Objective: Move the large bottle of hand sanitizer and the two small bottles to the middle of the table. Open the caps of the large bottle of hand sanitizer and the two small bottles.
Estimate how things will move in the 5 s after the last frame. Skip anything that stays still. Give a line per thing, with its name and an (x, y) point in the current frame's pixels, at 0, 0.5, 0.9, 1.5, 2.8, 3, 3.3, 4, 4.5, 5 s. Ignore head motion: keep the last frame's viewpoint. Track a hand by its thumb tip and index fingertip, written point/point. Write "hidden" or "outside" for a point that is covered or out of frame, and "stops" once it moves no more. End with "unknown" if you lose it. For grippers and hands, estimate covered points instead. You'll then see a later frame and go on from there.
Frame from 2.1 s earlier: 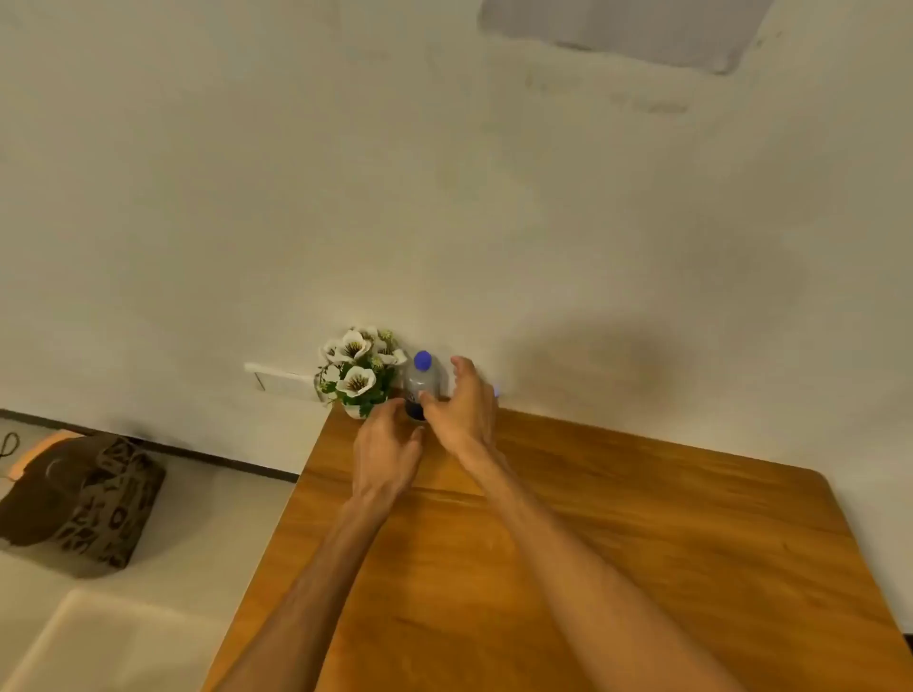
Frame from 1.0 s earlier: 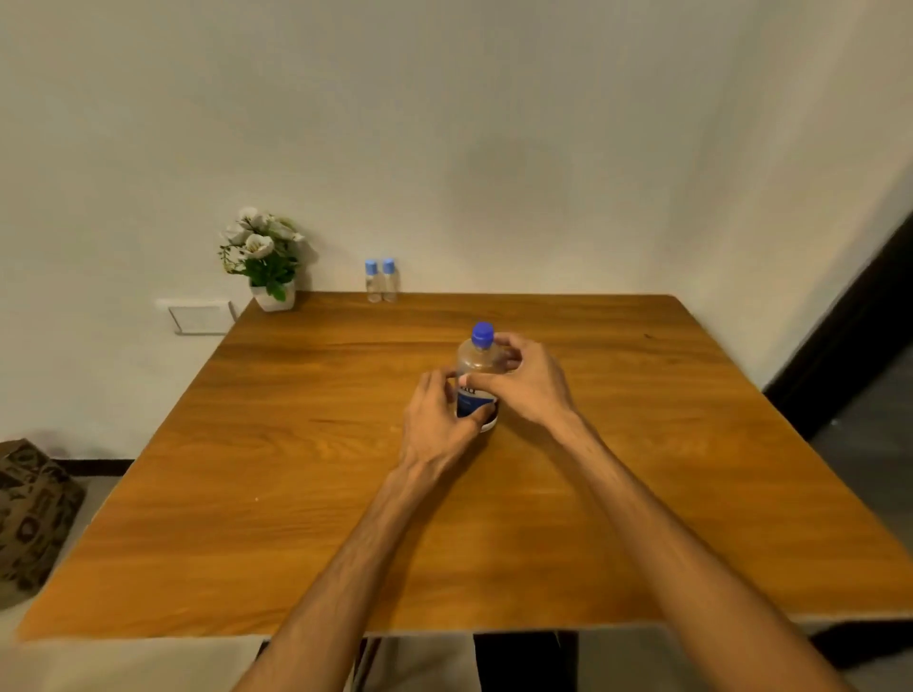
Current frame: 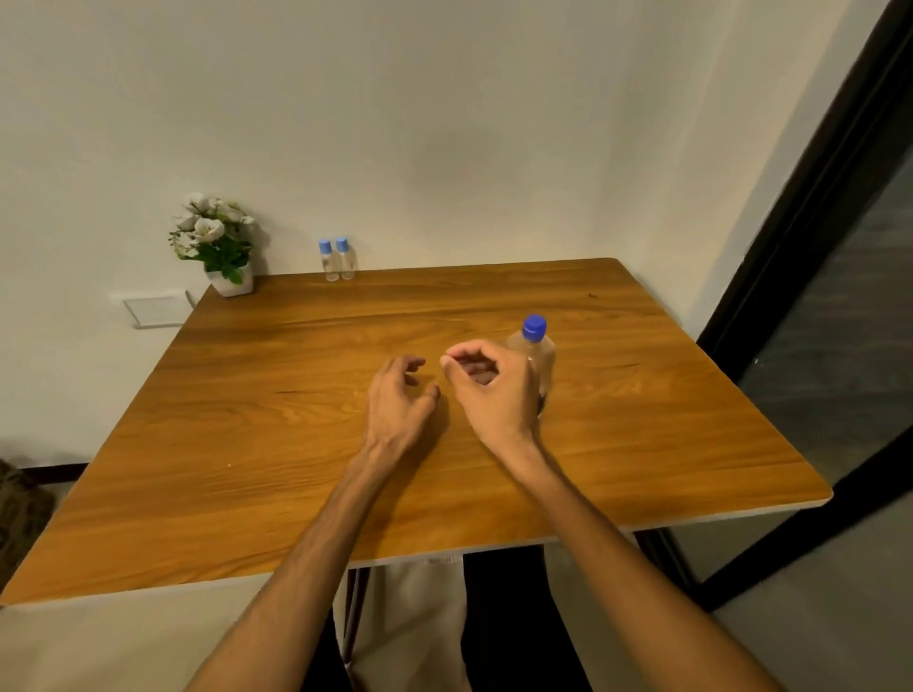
large clear bottle with blue label: (539, 365) (539, 365) (539, 365) (539, 365) (539, 365) (539, 365) (527, 372) (558, 374) stops
dark blue cap: (534, 327) (534, 327) (534, 327) (534, 327) (534, 327) (534, 327) (528, 320) (500, 374) (499, 381) (499, 381)
small clear bottle: (330, 267) (330, 267) (327, 260) (344, 330) (353, 415) stops
small clear bottle: (345, 265) (345, 265) (346, 259) (371, 323) (396, 392) (401, 406) (401, 406) (401, 406) (401, 406) (419, 408)
light blue cap: (325, 247) (325, 247) (325, 247) (338, 307) (347, 388) stops
light blue cap: (342, 244) (342, 244) (342, 245) (369, 300) (398, 378) stops
left hand: (431, 381)/(418, 360) (330, 288)/(316, 279) (334, 260)/(317, 252) (352, 327)/(338, 315) (449, 396)/(443, 386) (527, 357)/(512, 318) (544, 325)/(536, 304) (518, 376)/(504, 371) (486, 367)/(483, 354) (404, 384)/(409, 367)
right hand: (442, 360)/(442, 353) (356, 280)/(359, 275) (340, 262)/(354, 254) (359, 328)/(370, 323) (497, 403)/(504, 396) (524, 388)/(561, 366) (510, 383)/(547, 337) (542, 378)/(583, 338) (571, 404)/(586, 390) (409, 412)/(411, 378)

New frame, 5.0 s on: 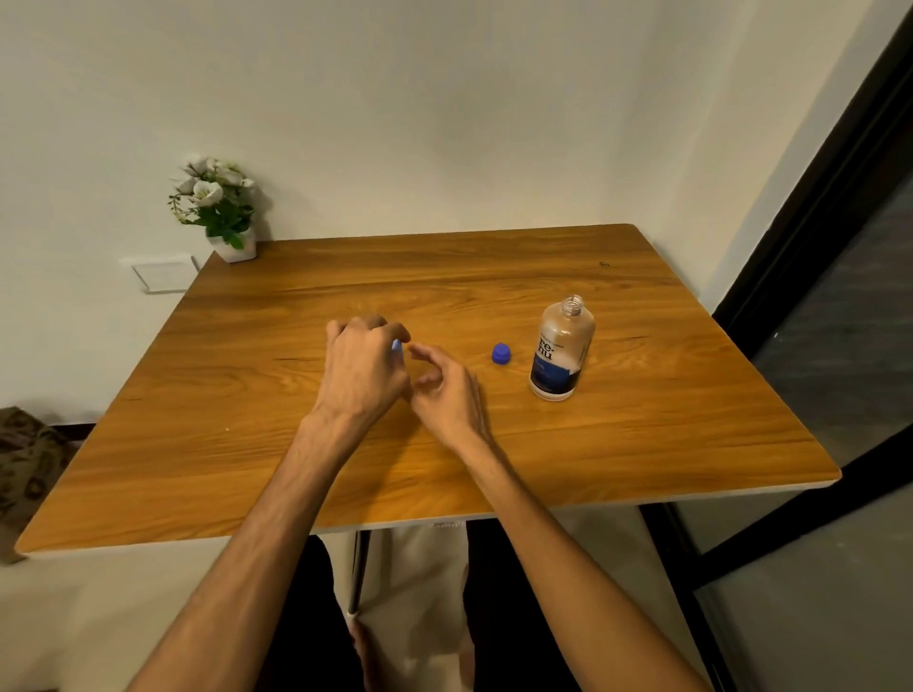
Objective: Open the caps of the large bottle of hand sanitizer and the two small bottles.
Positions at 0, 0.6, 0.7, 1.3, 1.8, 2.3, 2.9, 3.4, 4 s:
small clear bottle: (349, 384) (349, 384) (349, 384) (349, 384) (348, 391) (347, 400) (346, 392) (351, 396) (352, 405)
small clear bottle: (414, 379) (438, 383) stops
light blue cap: (341, 357) (341, 357) (341, 357) (341, 357) (341, 357) (338, 373) (342, 360) (329, 379) hidden
light blue cap: (395, 345) (429, 362) (438, 355) (420, 366) stops
left hand: (398, 355)/(404, 337) (456, 362)/(452, 338) (443, 369)/(448, 335) (423, 376)/(423, 353) (374, 382)/(365, 366) (349, 382)/(336, 358) (340, 375)/(343, 347) (336, 390)/(324, 380) (376, 383)/(380, 377)
right hand: (403, 383)/(406, 349) (436, 391)/(441, 393) (438, 385)/(443, 378) (431, 396)/(449, 371) (439, 408)/(451, 390) (348, 405)/(348, 366) (339, 393)/(353, 386) (343, 411)/(362, 390) (426, 408)/(432, 396)

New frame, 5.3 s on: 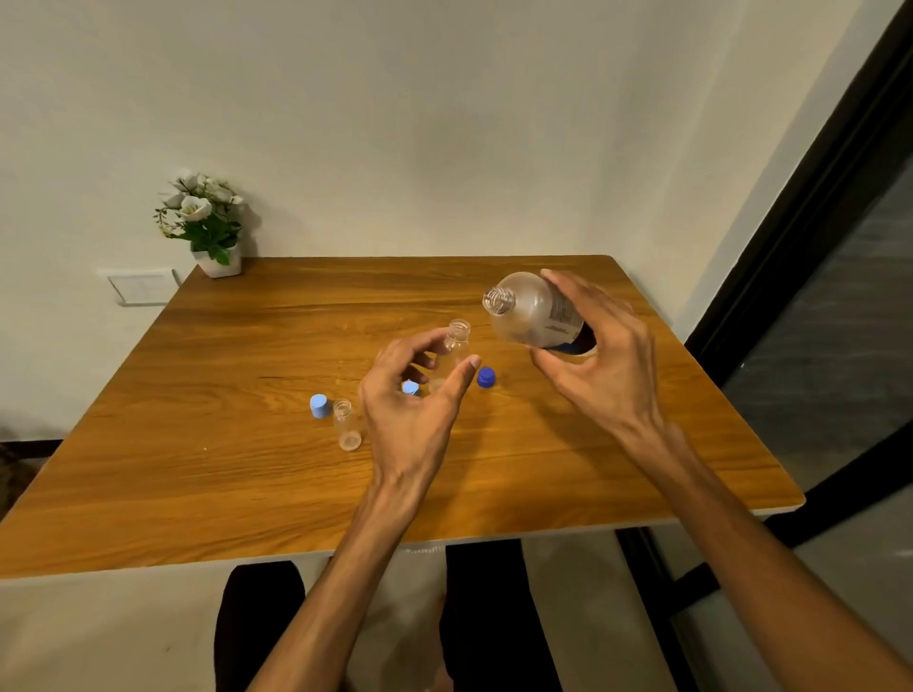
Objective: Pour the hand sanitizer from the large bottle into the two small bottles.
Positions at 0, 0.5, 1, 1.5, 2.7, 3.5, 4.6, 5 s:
large clear bottle with blue label: (542, 314) (528, 293) (524, 288) (524, 285) (522, 282) (518, 277) (516, 279) (514, 291)
small clear bottle: (452, 351) (444, 351) (441, 351) (445, 352) (442, 358) (439, 362) stops
left hand: (473, 359)/(446, 331) (466, 359)/(437, 324) (463, 360)/(432, 326) (468, 360)/(437, 328) (465, 365)/(434, 334) (462, 372)/(432, 340) stops
right hand: (533, 347)/(557, 270) (541, 321)/(535, 245) (544, 308)/(530, 237) (542, 302)/(530, 231) (545, 293)/(529, 226) (541, 284)/(524, 221) (542, 287)/(520, 225) (540, 301)/(518, 236)

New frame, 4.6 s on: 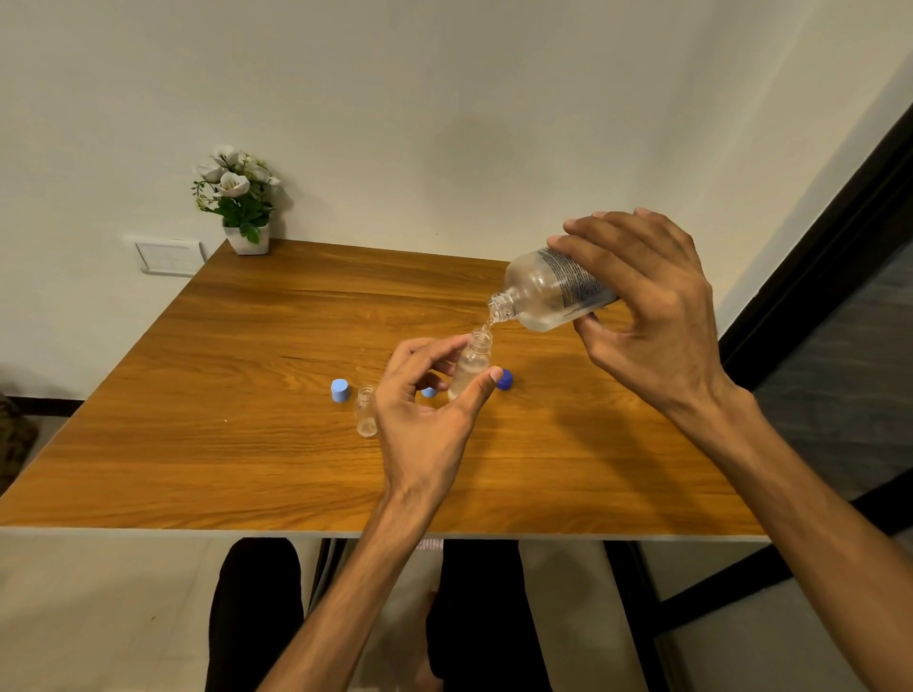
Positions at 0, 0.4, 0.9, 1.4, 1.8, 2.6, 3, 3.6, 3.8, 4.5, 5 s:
large clear bottle with blue label: (559, 285) (555, 297) (556, 304) (557, 340) (555, 386) (540, 371) (502, 358) (515, 311) (518, 303) stops
small clear bottle: (367, 412) (367, 412) (367, 412) (367, 412) (367, 412) (367, 412) (365, 412) (426, 368) (433, 364) stops
small clear bottle: (472, 361) (474, 364) (477, 364) (490, 379) (495, 396) (494, 403) stops
left hand: (495, 369)/(467, 337) (496, 372)/(470, 337) (499, 372)/(472, 340) (509, 386)/(486, 352) (511, 407)/(495, 380) (406, 413)/(367, 389) (387, 412)/(360, 395) (445, 378)/(422, 348) (455, 375)/(431, 345) stops
right hand: (583, 296)/(571, 233) (579, 309)/(566, 244) (579, 315)/(568, 253) (572, 361)/(570, 296) (537, 414)/(566, 360) (517, 400)/(551, 337) (486, 393)/(513, 321) (523, 337)/(524, 269) (534, 329)/(530, 257) (541, 316)/(531, 250) (537, 310)/(527, 247)

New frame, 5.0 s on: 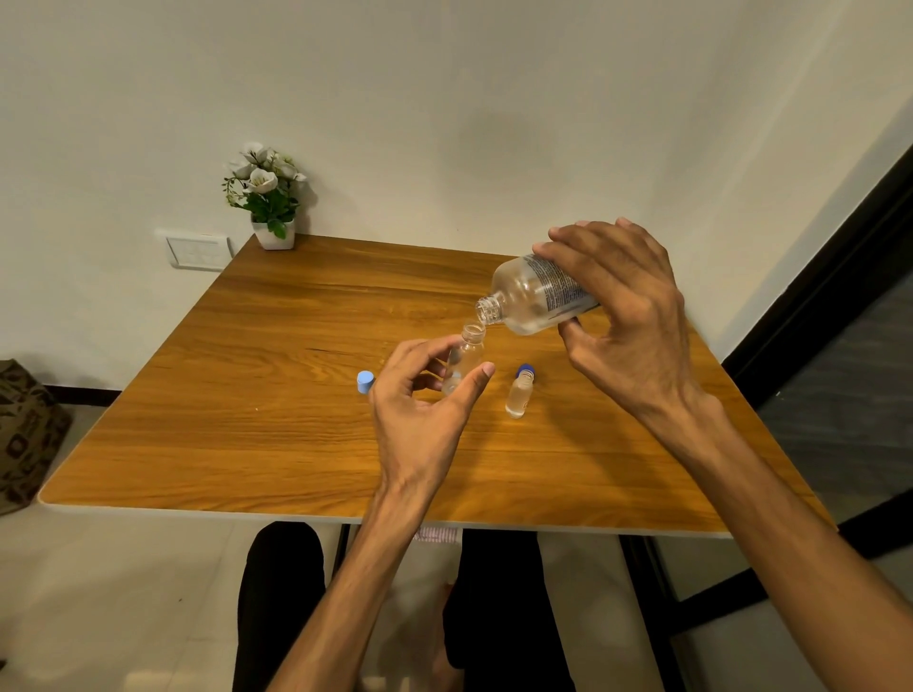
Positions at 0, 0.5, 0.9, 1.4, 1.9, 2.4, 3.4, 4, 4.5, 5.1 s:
right hand: (566, 303)/(558, 240) (566, 300)/(557, 237) (565, 298)/(555, 236) (567, 294)/(554, 234) (568, 290)/(553, 232) (566, 286)/(549, 233) (562, 287)/(543, 237) (561, 286)/(538, 237) (558, 287)/(532, 240) (559, 281)/(530, 238)

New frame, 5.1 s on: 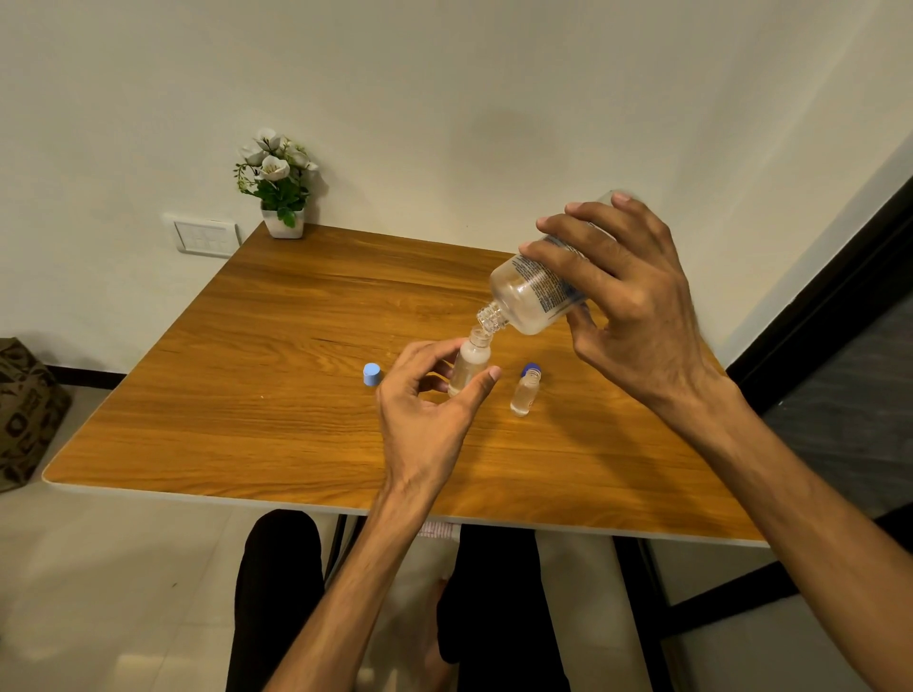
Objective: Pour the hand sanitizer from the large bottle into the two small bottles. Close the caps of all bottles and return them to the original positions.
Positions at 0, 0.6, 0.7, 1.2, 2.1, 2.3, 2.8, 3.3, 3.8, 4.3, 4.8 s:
large clear bottle with blue label: (541, 287) (537, 287) (537, 289) (541, 327) (596, 395) (595, 398) (601, 398) (616, 394) (622, 398) (631, 406) (635, 406)
dark blue cap: (532, 368) (532, 368) (532, 368) (532, 368) (532, 368) (532, 368) (532, 368) (530, 378) (644, 345) (649, 356) (655, 357)
small clear bottle: (471, 360) (469, 360) (469, 360) (466, 361) (412, 390) stops
left hand: (492, 370)/(469, 344) (491, 371)/(465, 344) (489, 371)/(464, 345) (487, 372)/(464, 346) (429, 397)/(408, 377) (432, 402)/(407, 372) (542, 334)/(532, 327) (542, 379)/(529, 362) (660, 351)/(641, 348) (676, 356)/(630, 355) (676, 362)/(648, 353)
right hand: (575, 280)/(548, 236) (568, 282)/(541, 238) (568, 286)/(539, 240) (548, 366)/(558, 287) (562, 411)/(610, 369) (563, 414)/(611, 374) (573, 412)/(618, 376) (587, 410)/(632, 375) (590, 409)/(636, 374) (593, 412)/(647, 376) (600, 415)/(643, 379)

